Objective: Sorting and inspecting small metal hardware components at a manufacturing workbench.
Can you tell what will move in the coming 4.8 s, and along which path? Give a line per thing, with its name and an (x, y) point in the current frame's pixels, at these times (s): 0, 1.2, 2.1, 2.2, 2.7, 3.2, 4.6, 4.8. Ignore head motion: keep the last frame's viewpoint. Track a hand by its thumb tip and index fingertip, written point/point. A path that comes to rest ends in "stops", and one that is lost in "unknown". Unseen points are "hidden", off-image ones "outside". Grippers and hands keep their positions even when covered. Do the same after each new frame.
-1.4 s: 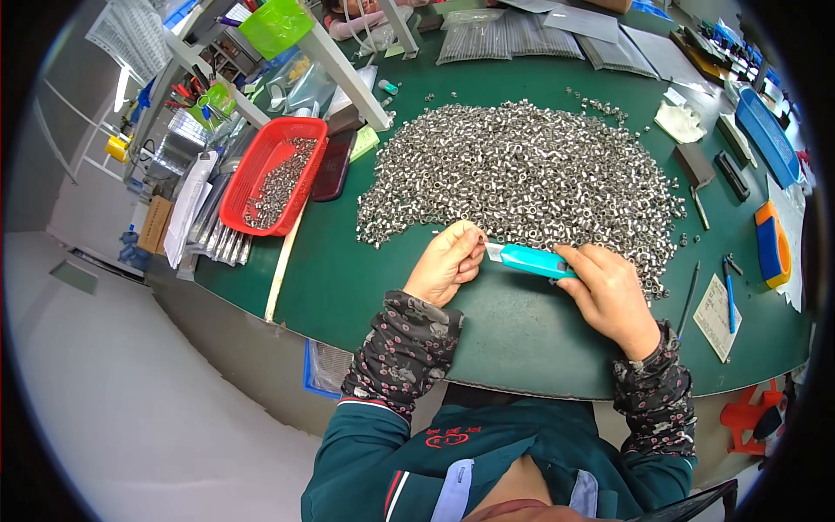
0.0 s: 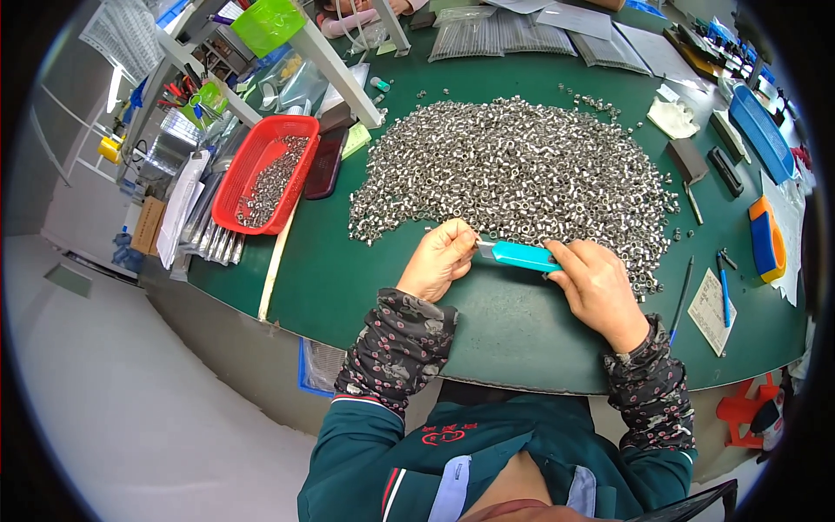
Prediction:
teal utility knife: (526, 257) (520, 277) (525, 263) (526, 260) (532, 252) (531, 254) (558, 224) (566, 212)
small metal ring fitting: (478, 240) (467, 224) (478, 233) (479, 233) (472, 226) (470, 226) (460, 239) hidden
left hand: (469, 232)/(472, 244) (457, 222)/(468, 223) (471, 231)/(481, 231) (470, 230)/(480, 232) (463, 223)/(475, 223) (461, 222)/(472, 221) (463, 224)/(473, 228) (493, 240)/(497, 242)
right hand: (557, 278)/(557, 248) (550, 302)/(549, 270) (549, 286)/(551, 267) (550, 285)/(553, 262) (555, 280)/(561, 255) (554, 282)/(560, 256) (577, 257)/(582, 236) (583, 246)/(589, 227)

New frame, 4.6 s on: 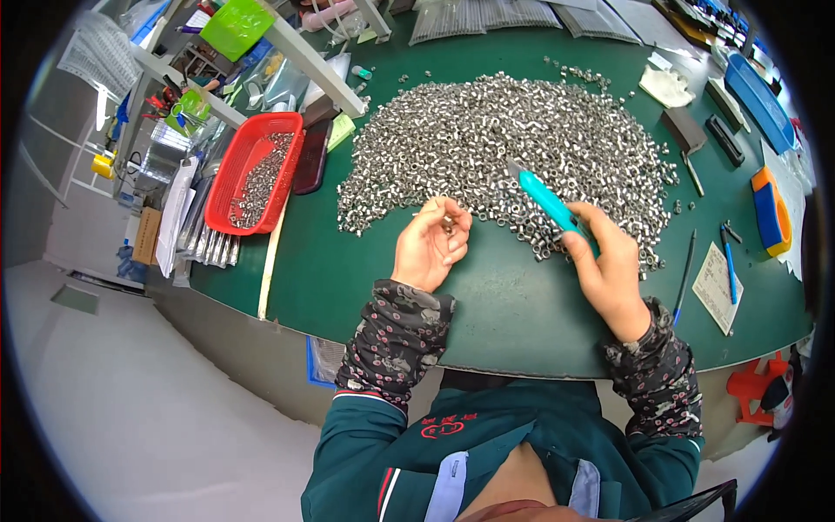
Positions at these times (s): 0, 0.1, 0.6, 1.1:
teal utility knife: (548, 202) (556, 189) (549, 202) (533, 220)
left hand: (450, 208)/(460, 211) (482, 222)/(487, 224) (534, 264)/(532, 257) (460, 212)/(461, 212)
right hand: (570, 236)/(574, 213) (575, 224)/(581, 203) (571, 233)/(577, 212) (557, 249)/(561, 227)

